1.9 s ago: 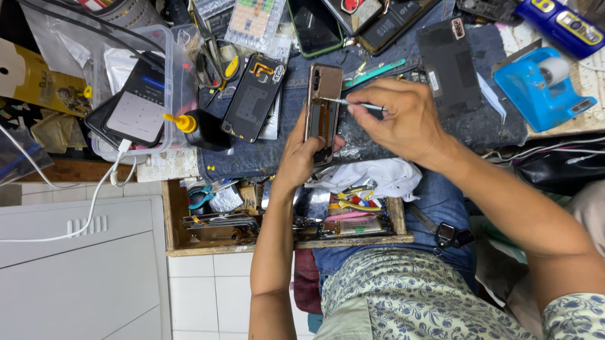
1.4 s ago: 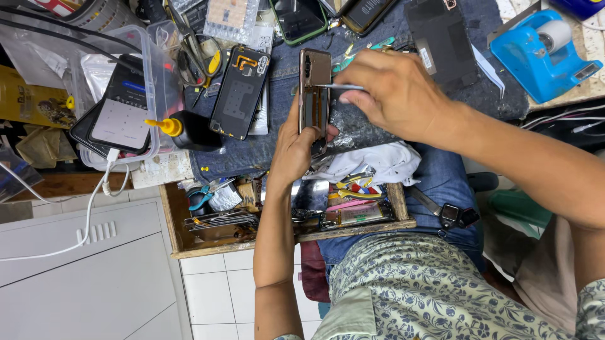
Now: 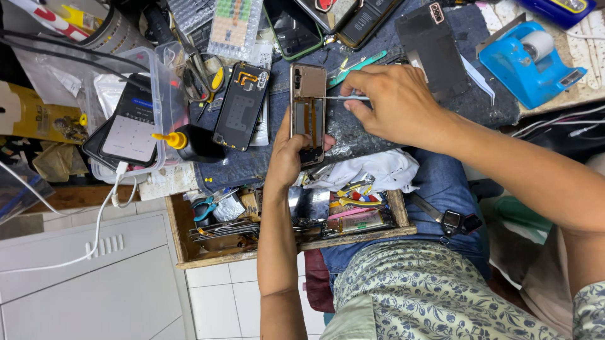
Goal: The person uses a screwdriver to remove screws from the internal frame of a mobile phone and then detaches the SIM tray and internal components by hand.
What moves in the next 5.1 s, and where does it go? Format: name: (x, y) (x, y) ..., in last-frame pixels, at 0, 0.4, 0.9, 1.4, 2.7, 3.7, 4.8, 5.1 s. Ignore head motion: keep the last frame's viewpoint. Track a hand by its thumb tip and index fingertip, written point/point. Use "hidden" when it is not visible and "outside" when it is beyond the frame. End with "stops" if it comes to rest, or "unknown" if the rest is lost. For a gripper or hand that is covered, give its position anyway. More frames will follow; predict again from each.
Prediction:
precision screwdriver with red cap: (354, 98) (353, 95) (349, 95) (346, 95) (353, 93) (345, 86) (328, 87) (327, 87)
right hand: (348, 105)/(348, 94) (344, 102)/(347, 92) (342, 100)/(348, 93) (337, 108)/(354, 81) (352, 100)/(348, 90) (334, 94)/(328, 79) (314, 99)/(313, 77) (310, 93)/(309, 72)

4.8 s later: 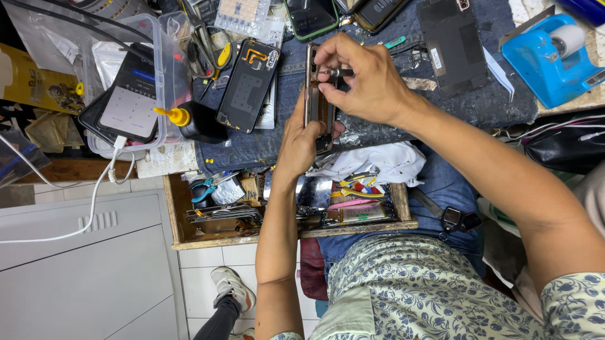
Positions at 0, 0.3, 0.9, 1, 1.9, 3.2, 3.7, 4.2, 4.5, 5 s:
precision screwdriver with red cap: (338, 73) (338, 73) (342, 65) (344, 68) (360, 88) (362, 85) (344, 72) (348, 67) (351, 64) (368, 57)
right hand: (323, 85)/(323, 60) (319, 78)/(321, 55) (337, 92)/(331, 46) (363, 90)/(343, 59) (359, 95)/(355, 84) (353, 101)/(370, 76) (327, 83)/(325, 52) (325, 85)/(327, 57) (328, 81)/(334, 56) (345, 57)/(357, 42)

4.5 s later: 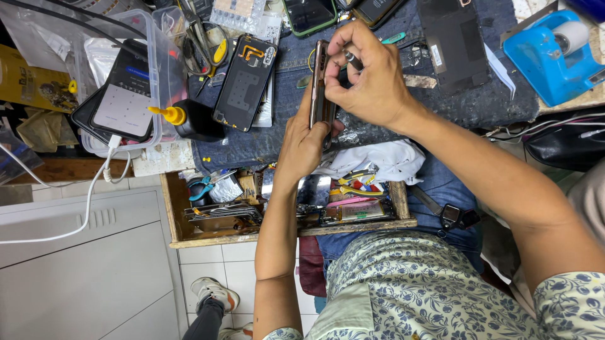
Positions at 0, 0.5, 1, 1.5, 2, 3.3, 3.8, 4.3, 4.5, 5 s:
rose-gold phone with back removed: (320, 95) (319, 93) (293, 98) (285, 100) (283, 102) (294, 59) stops
precision screwdriver with red cap: (352, 59) (369, 53) (369, 57) (358, 148) (340, 146) (345, 102) (343, 104) (351, 100) stops
left hand: (322, 125)/(316, 72) (316, 124)/(320, 82) (289, 121)/(298, 82) (241, 113)/(293, 80) (245, 122)/(286, 80) (277, 81)/(295, 48) (276, 85)/(286, 46) (273, 85)/(285, 47) stops
right hand: (328, 76)/(335, 51) (346, 52)/(358, 37) (361, 75)/(352, 51) (350, 150)/(345, 142) (337, 150)/(332, 140) (346, 100)/(368, 105) (340, 109)/(363, 107) (346, 107)/(356, 97) (346, 107)/(355, 96) (347, 105)/(347, 97)

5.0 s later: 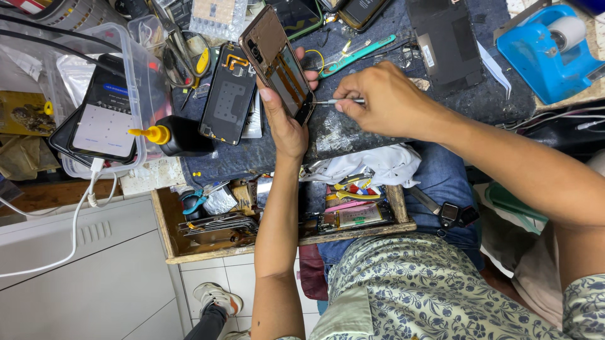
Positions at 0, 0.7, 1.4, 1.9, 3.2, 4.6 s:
precision screwdriver with red cap: (347, 101) (333, 101) (342, 104) (321, 87) (317, 102) (321, 92)
right hand: (339, 106)/(338, 98) (334, 100)/(356, 96) (336, 116)/(342, 100) (312, 99)/(311, 72) (316, 102)/(310, 86) (311, 101)/(309, 85)

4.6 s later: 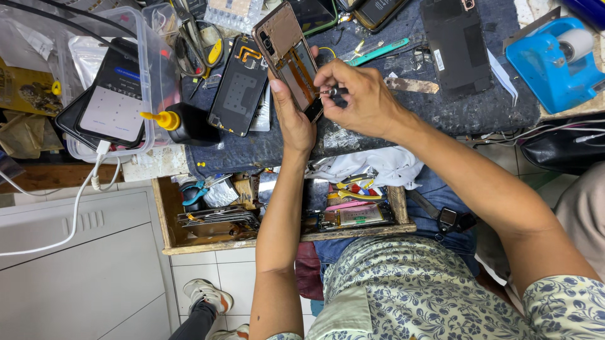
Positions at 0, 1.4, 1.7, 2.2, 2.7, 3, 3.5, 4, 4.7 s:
precision screwdriver with red cap: (335, 92) (351, 101) (344, 102) (347, 99) (351, 102) (345, 107) (345, 109) (339, 109) (346, 109)
left hand: (271, 83)/(287, 46) (266, 85)/(280, 49) (267, 85)/(281, 50) (266, 86)/(281, 49) (266, 86)/(281, 50) (267, 86)/(282, 51) (260, 92)/(284, 49) (254, 98)/(280, 48) (255, 98)/(281, 49)
right hand: (324, 100)/(323, 83) (350, 96)/(356, 97) (350, 105)/(377, 105) (344, 108)/(371, 82) (352, 110)/(359, 99) (346, 116)/(352, 104) (344, 117)/(354, 106) (336, 118)/(362, 96) (343, 120)/(352, 95)

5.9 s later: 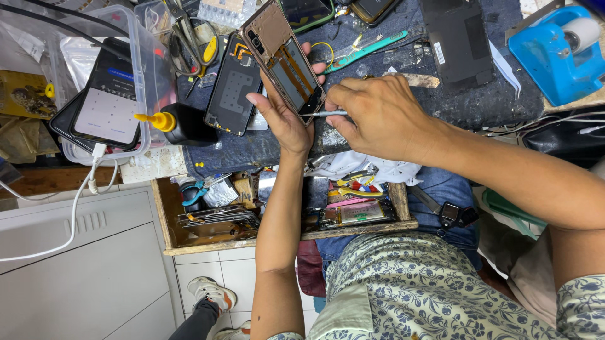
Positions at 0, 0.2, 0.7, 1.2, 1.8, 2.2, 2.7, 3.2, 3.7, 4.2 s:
rose-gold phone with back removed: (285, 62) (285, 62) (286, 60) (287, 64) (294, 67) (297, 66) (304, 70) (310, 71) (293, 74) (299, 74)
precision screwdriver with red cap: (334, 113) (333, 114) (326, 116) (327, 94) (289, 107) (297, 95) (327, 76) (337, 120) (332, 131) (334, 131)
left hand: (248, 96)/(274, 45) (249, 97)/(274, 45) (252, 96)/(280, 47) (247, 91)/(296, 47) (247, 94)/(306, 51) (252, 91)/(308, 58) (257, 95)/(307, 55) (260, 98)/(311, 48) (256, 109)/(288, 54) (263, 111)/(291, 55)
right hand: (332, 123)/(338, 110) (331, 123)/(337, 112) (329, 124)/(334, 112) (300, 109)/(309, 78) (297, 120)/(275, 96) (302, 107)/(287, 77) (323, 91)/(331, 31) (338, 126)/(334, 114) (331, 124)/(330, 112) (336, 131)/(338, 117)

